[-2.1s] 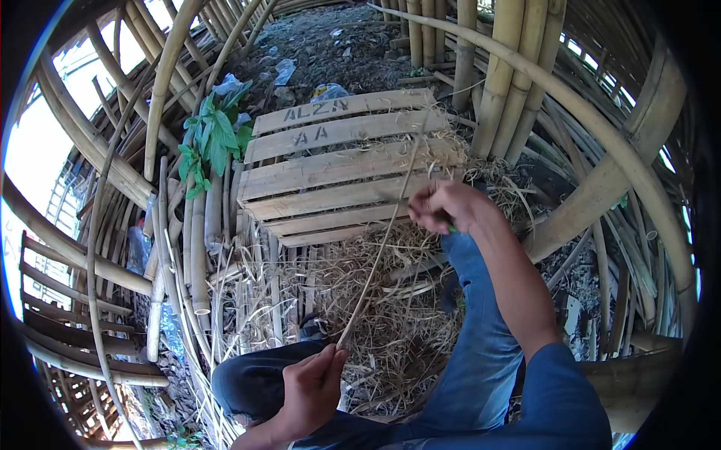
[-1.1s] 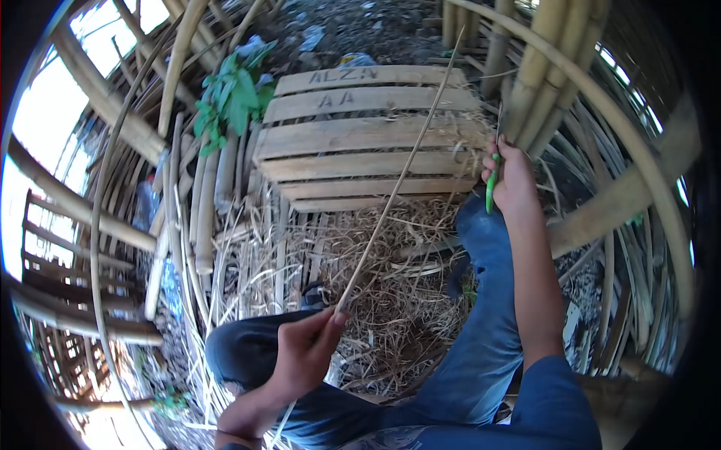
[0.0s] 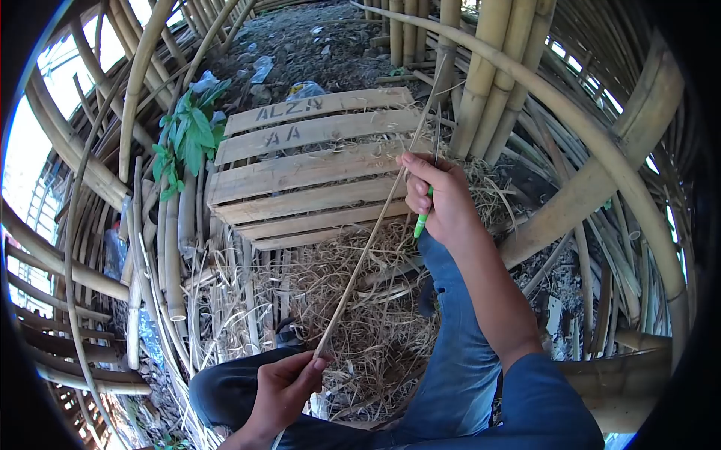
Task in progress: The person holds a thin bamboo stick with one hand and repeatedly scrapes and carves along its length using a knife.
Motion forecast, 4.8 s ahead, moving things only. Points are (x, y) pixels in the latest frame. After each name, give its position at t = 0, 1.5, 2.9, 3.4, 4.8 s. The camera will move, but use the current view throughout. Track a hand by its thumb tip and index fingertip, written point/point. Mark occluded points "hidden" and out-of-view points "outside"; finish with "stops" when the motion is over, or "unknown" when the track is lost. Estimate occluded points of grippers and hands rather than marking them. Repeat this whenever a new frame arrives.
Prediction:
thin bamboo stick: (376, 227) (398, 257) (318, 253) (301, 254) (297, 260)
green-handled knife: (431, 180) (506, 147) (509, 168) (442, 188) (340, 301)
left hand: (321, 361)/(329, 357) (325, 373)/(326, 374) (280, 354)/(279, 350) (281, 351)/(290, 354) (285, 346)/(303, 339)
right hand: (410, 156)/(407, 162) (489, 127)/(488, 125) (546, 136)/(504, 126) (415, 170)/(406, 174) (324, 278)/(327, 297)

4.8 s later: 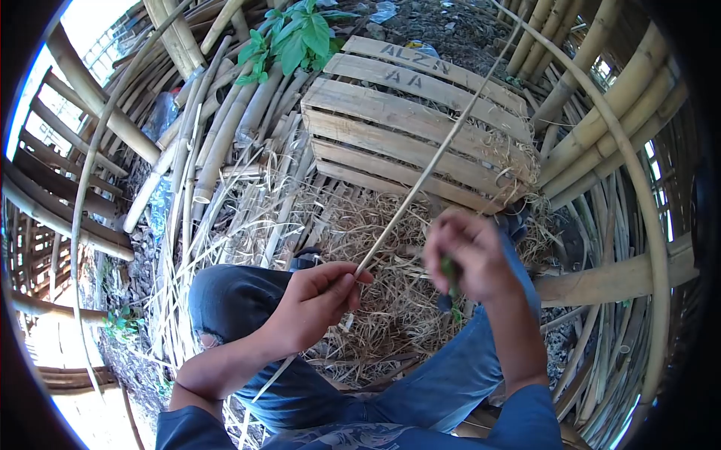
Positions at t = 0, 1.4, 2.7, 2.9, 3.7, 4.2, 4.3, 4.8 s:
thin bamboo stick: (411, 197) (434, 207) (434, 206) (432, 202) (431, 207) (444, 206) (439, 205) (438, 194)
green-handled knife: (446, 256) (423, 243) (394, 287) (397, 282) (435, 242) (482, 201) (474, 199) (453, 203)
left hand: (353, 278)/(371, 278) (363, 292)/(377, 297) (365, 292)/(377, 294) (363, 286)/(377, 293) (362, 285)/(374, 298) (360, 292)/(372, 304) stops
right hand: (443, 228)/(433, 247) (418, 248)/(414, 263) (391, 283)/(387, 296) (397, 279)/(390, 284) (437, 236)/(432, 249) (486, 192)/(481, 208) (479, 194)/(474, 212) (446, 204)/(456, 200)

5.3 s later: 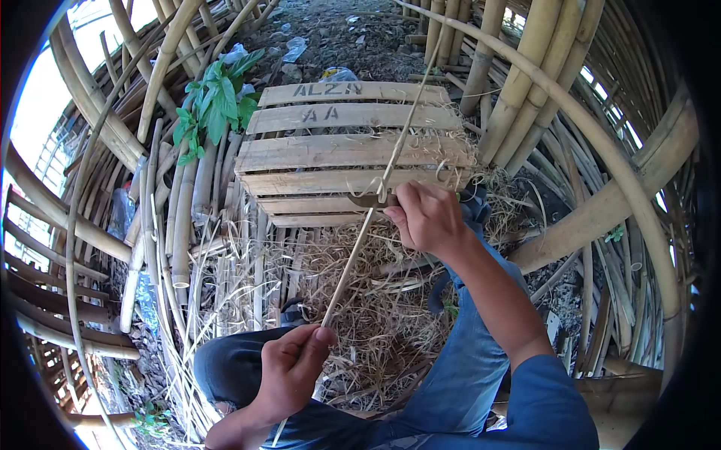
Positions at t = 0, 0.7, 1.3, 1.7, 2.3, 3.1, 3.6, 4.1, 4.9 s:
thin bamboo stick: (365, 227) (356, 226) (362, 229) (357, 227) (362, 230) (366, 231) (373, 229) (363, 235) (345, 227)
green-handled knife: (390, 201) (401, 179) (409, 173) (404, 176) (409, 173) (416, 184) (396, 236) (416, 181) (397, 208)
left hand: (324, 332)/(335, 342) (318, 330)/(329, 339) (316, 336)/(329, 346) (317, 335)/(327, 342) (317, 339)/(327, 347) (319, 341)/(330, 351) (321, 339)/(331, 350) (318, 337)/(326, 350) (304, 330)/(316, 350)
right hand: (385, 205)/(405, 202) (399, 176)/(402, 193) (402, 177)/(419, 173) (397, 178)/(403, 185) (400, 180)/(416, 175) (401, 192)/(430, 187) (387, 225)/(419, 213) (397, 192)/(425, 193) (388, 216)/(401, 215)

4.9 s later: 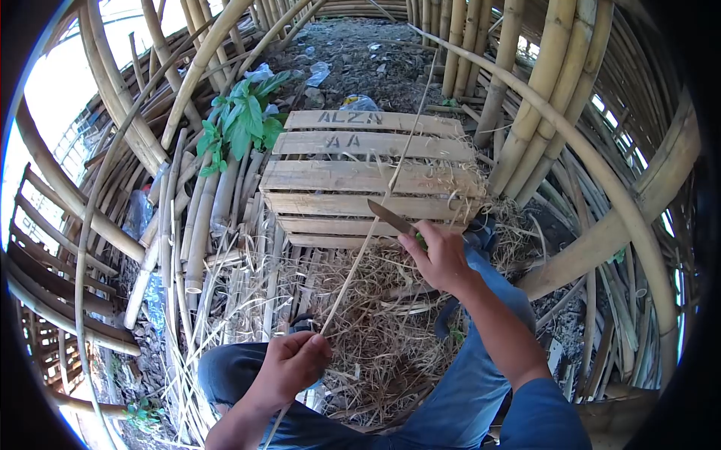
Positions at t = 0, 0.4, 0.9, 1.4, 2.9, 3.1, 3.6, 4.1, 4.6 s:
thin bamboo stick: (365, 245) (382, 247) (384, 251) (380, 243) (383, 248) (375, 240) (313, 218) (314, 214) (305, 218)
green-handled knife: (411, 232) (413, 229) (425, 216) (407, 248) (445, 205) (460, 208) (423, 221) (396, 236) (375, 240)
left hand: (320, 335)/(330, 355) (329, 341)/(337, 359) (325, 349)/(330, 365) (326, 345)/(331, 362) (325, 352)/(331, 366) (322, 345)/(329, 361) (294, 309)/(308, 324) (298, 302)/(312, 317) (294, 298)/(309, 312)
right hand: (403, 238)/(415, 238) (403, 240)/(423, 252) (404, 234)/(425, 237) (398, 243)/(418, 240) (443, 205)/(453, 214) (451, 200)/(450, 217) (425, 214)/(415, 235) (386, 234)/(391, 244) (398, 214)/(367, 252)

